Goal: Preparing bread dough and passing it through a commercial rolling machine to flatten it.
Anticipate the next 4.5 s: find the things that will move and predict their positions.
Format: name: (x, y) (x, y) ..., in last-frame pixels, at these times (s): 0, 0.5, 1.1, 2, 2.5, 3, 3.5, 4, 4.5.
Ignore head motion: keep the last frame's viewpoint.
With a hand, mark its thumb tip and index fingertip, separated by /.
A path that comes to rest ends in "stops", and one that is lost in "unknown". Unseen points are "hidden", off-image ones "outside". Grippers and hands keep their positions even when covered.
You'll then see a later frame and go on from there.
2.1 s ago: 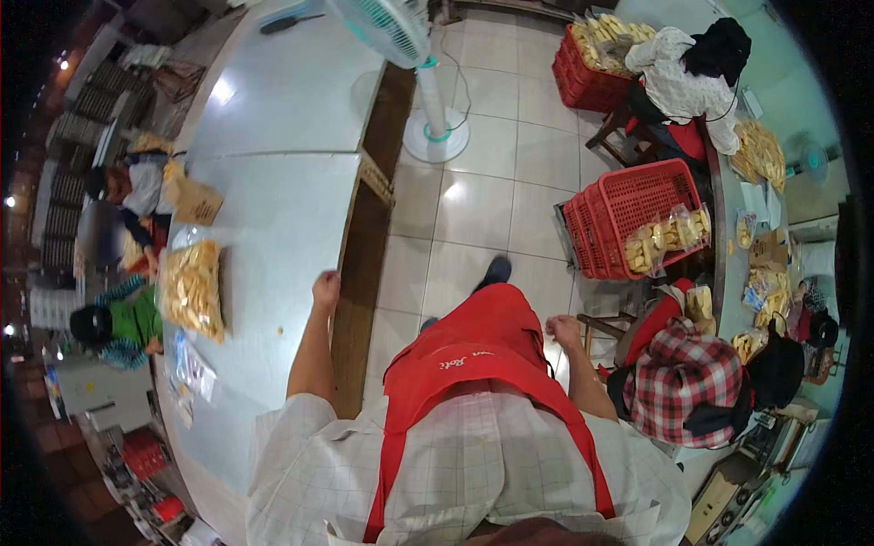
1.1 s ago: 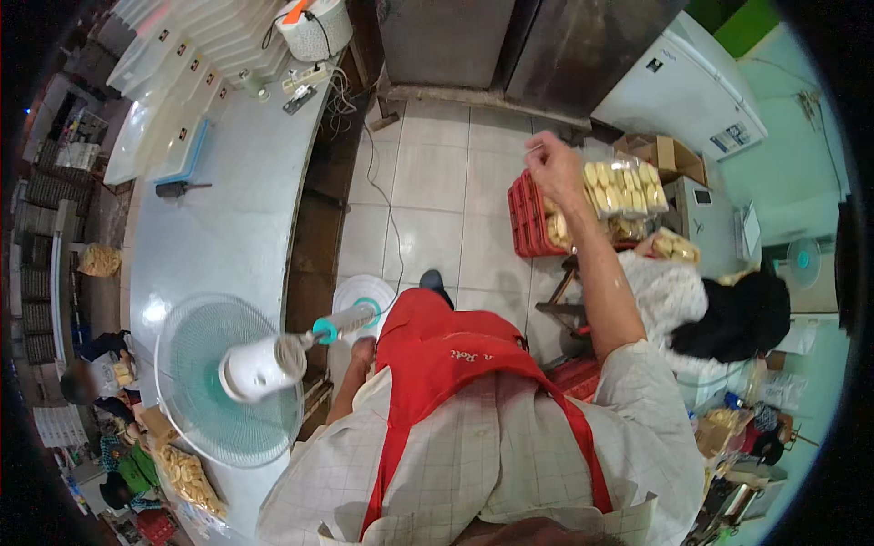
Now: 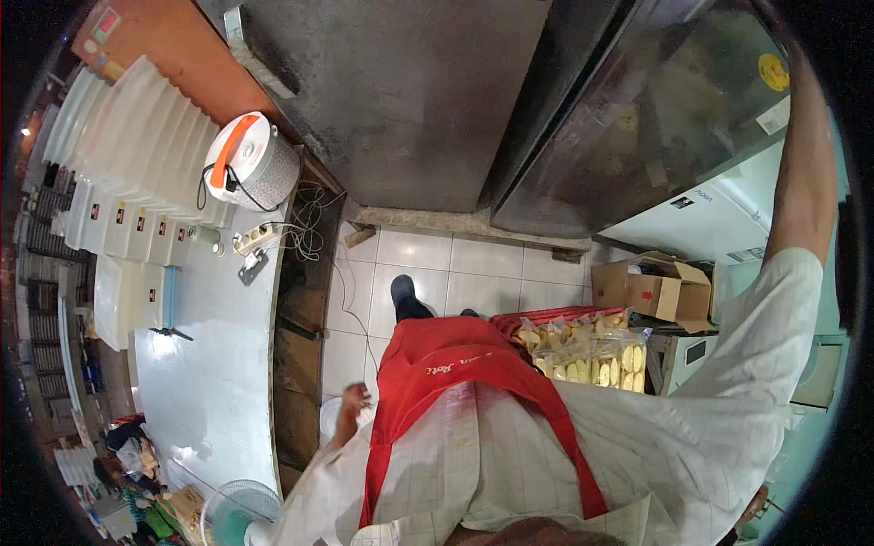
grey refrigerator door: (403, 96) (403, 96) (446, 82) (533, 209) (534, 167) (530, 174) (524, 168) (525, 165) (534, 161)
left hand: (361, 380)/(367, 378) (282, 109)/(289, 104) (272, 94)/(290, 98) (376, 155)/(371, 144) (392, 125)/(390, 115) (404, 141)/(405, 134) (388, 131)/(391, 127) (412, 125)/(406, 120) (430, 130)/(427, 127)

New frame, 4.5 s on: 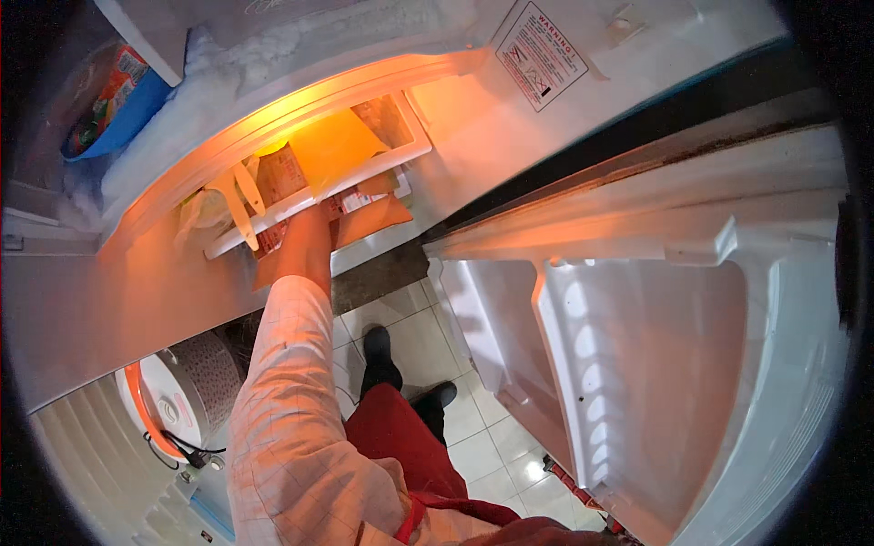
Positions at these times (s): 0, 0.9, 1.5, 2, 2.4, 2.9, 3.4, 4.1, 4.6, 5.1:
grey refrigerator door: (655, 348) (690, 340) (643, 464) (269, 524) (269, 524) hidden hidden hidden hidden hidden
white and red wrapped yeast block: hidden (304, 238) (363, 468) (359, 456) (447, 459) (533, 531) outside outside outside outside
left hand: (344, 186)/(335, 179) (316, 256)/(286, 223) (362, 476)/(354, 452) (358, 470)/(345, 431) (436, 489)/(458, 428) (511, 545)/(555, 523) (547, 481)/(550, 470) outside (570, 516)/(570, 514) (592, 538)/(590, 536)
right hand: (663, 397)/(671, 355) (640, 435)/(647, 387) (618, 532)/(625, 489) outside (506, 493)/(502, 464) (534, 538)/(530, 518) outside outside outside outside

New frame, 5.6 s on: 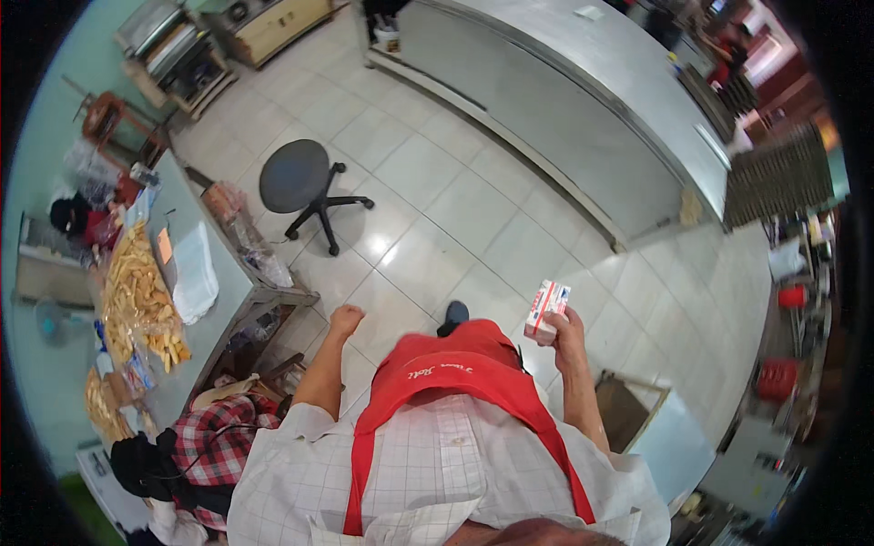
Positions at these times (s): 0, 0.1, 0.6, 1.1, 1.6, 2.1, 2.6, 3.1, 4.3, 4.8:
white and red wrapped yeast block: (546, 311) (534, 250) (413, 73) (396, 20) outside outside outside outside stops
left hand: (364, 314)/(360, 318) (348, 320)/(346, 328) (347, 253)/(351, 262) (305, 124)/(309, 130) (334, 105)/(332, 107) (260, 41)/(262, 45) (295, 40)/(299, 44) (257, 14)/(256, 17) outside outside
right hand: (547, 315)/(548, 304) (532, 253)/(536, 242) (416, 71)/(414, 77) (399, 16)/(396, 23) outside outside outside outside outside outside

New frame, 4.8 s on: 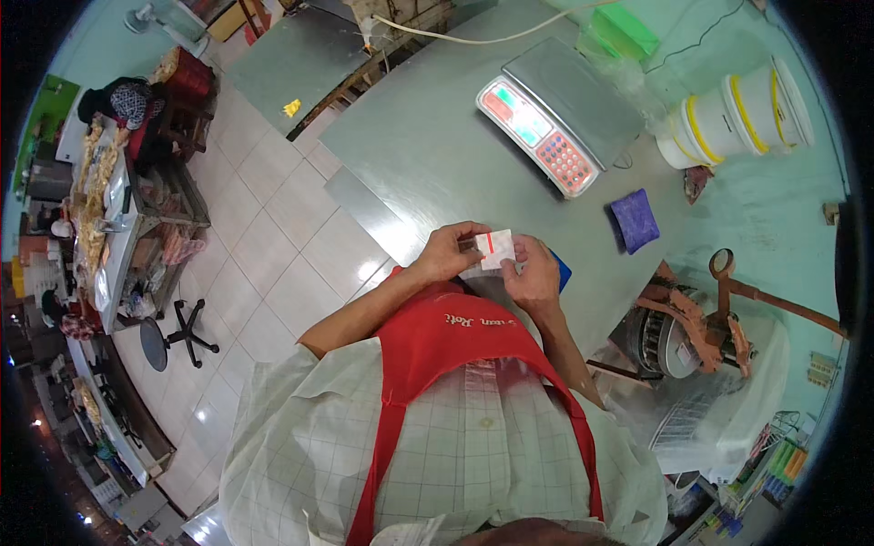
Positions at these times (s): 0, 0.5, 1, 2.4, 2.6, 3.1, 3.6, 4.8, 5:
white and red wrapped yeast block: (494, 248) (497, 247) (500, 251) (515, 241) (517, 243) (521, 249) (525, 255) (515, 255) (517, 257)
left hand: (481, 252)/(489, 233) (485, 249)/(494, 233) (493, 240)/(492, 237) (509, 238)/(505, 229) (511, 238)/(503, 229) (507, 237)/(496, 235) (515, 240)/(515, 224) stops
right hand: (509, 259)/(517, 241) (510, 245)/(515, 241) (510, 244)/(515, 237) (522, 242)/(525, 238) (525, 239)/(529, 236) (512, 257)/(520, 242) (510, 257)/(518, 239) (530, 252)/(531, 250) (531, 247)/(532, 244)

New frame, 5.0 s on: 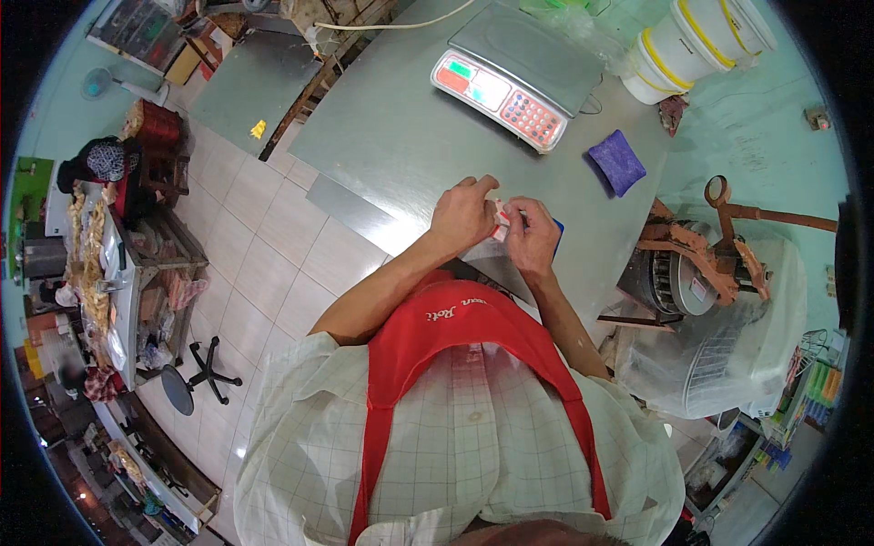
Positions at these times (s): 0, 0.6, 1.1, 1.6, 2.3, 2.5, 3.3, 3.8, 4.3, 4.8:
white and red wrapped yeast block: (501, 220) (498, 218) (491, 222) (492, 225) (496, 218) (496, 226) (500, 226) (494, 227) (440, 282) (442, 279)
left hand: (489, 203)/(492, 188) (486, 209)/(479, 205) (479, 206)/(483, 193) (484, 219)/(487, 211) (485, 204)/(493, 183) (494, 216)/(500, 205) (493, 212)/(491, 207) (481, 251)/(496, 206) (441, 307)/(443, 265) (451, 289)/(446, 268)
right hand: (512, 207)/(513, 204) (500, 219)/(512, 211) (509, 211)/(512, 208) (504, 224)/(515, 224) (510, 222)/(522, 220) (509, 226)/(519, 229) (519, 228)/(534, 210) (492, 252)/(515, 217) (455, 290)/(461, 275) (470, 317)/(476, 304)

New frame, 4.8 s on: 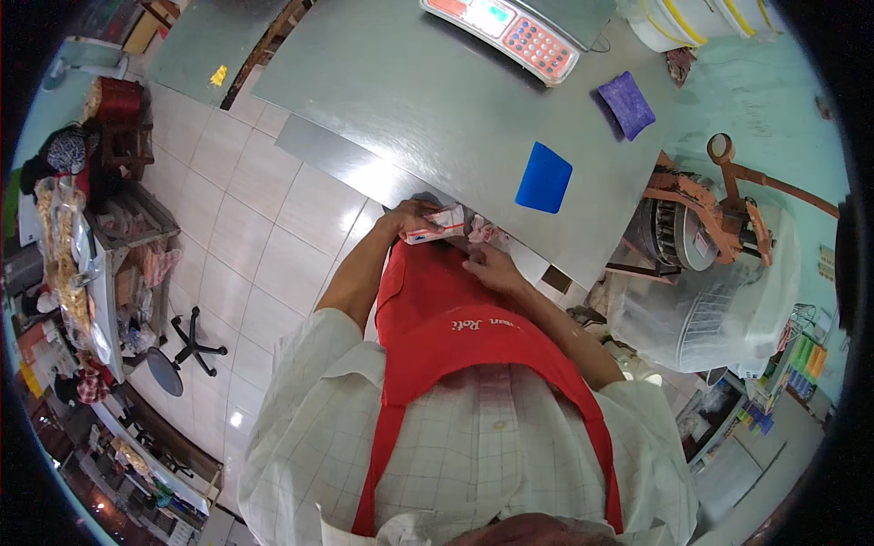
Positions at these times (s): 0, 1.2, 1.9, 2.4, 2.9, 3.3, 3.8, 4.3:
white and red wrapped yeast block: (434, 225) (441, 203) stops
blue plastic dough scraper: (544, 177) (544, 177) (544, 177) (544, 177) (565, 156) stops
left hand: (442, 235)/(435, 212) (425, 201)/(423, 175) (375, 298)/(370, 299) (369, 261)/(366, 254) (343, 227)/(338, 216) (349, 111)/(350, 89) (428, 75)/(439, 44) unknown
right hand: (465, 266)/(470, 251) (584, 228)/(599, 210) (584, 219)/(602, 205) (558, 194)/(579, 188) (550, 175)/(590, 175) (498, 242)/(519, 229) (527, 199)/(564, 196) (495, 211)/(530, 207)

